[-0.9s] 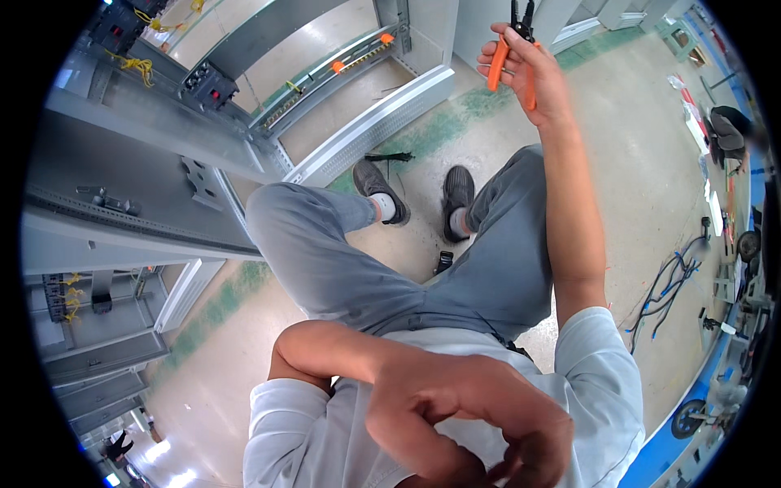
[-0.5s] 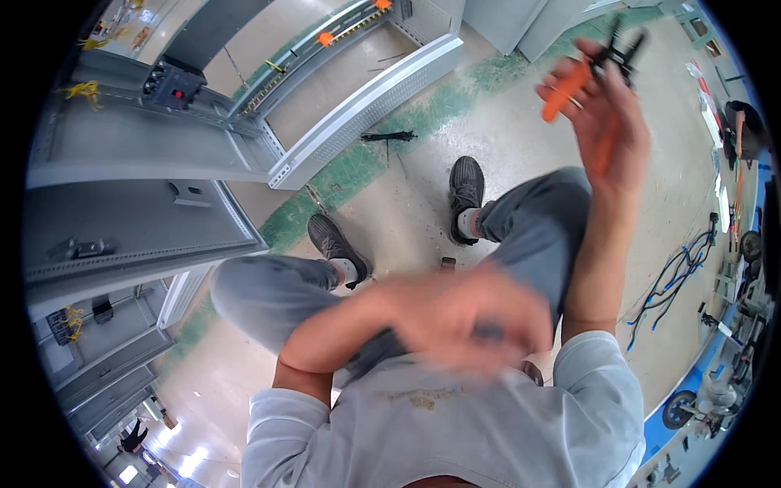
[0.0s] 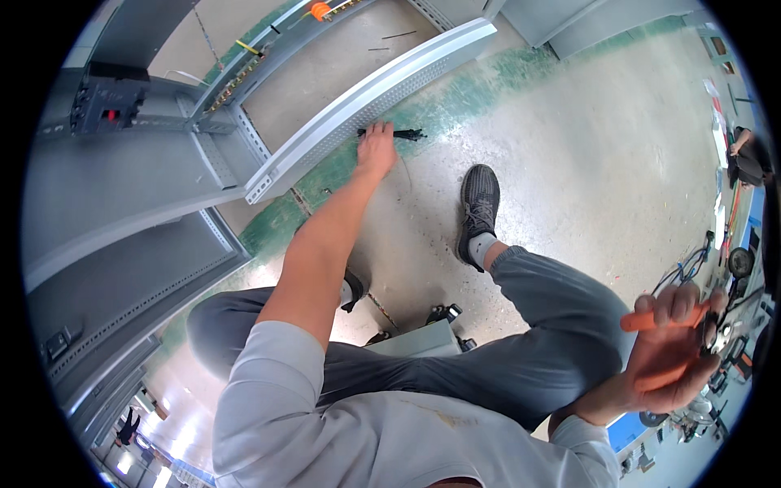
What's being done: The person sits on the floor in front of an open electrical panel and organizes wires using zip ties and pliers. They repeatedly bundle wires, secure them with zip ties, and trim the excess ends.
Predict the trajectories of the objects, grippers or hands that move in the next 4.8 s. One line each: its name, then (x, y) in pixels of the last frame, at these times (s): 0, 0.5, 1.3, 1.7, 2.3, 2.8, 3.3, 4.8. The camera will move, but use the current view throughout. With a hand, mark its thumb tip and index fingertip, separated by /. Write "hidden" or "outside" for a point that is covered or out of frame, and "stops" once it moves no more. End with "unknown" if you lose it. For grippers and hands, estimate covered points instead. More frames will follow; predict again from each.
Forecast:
orange-handled pliers: (677, 339) (596, 419) outside outside (177, 463) (153, 444) (130, 408) (192, 363)
bundle of black zip ties: (393, 134) (413, 158) (283, 487) outside (166, 449) (141, 436) (124, 402) (157, 334)
left hand: (388, 145)/(388, 130) (405, 165)/(403, 159) (308, 455)/(321, 448) (265, 476)/(274, 472) (183, 429)/(185, 426) (155, 417)/(149, 409) (123, 377)/(123, 372) (164, 338)/(168, 335)
right hand: (714, 372)/(713, 294) (598, 459)/(623, 400) (312, 471)/(319, 461) outside/(265, 487) (190, 447)/(182, 445) (160, 423)/(152, 419) (132, 390)/(126, 376) (109, 365)/(113, 361)

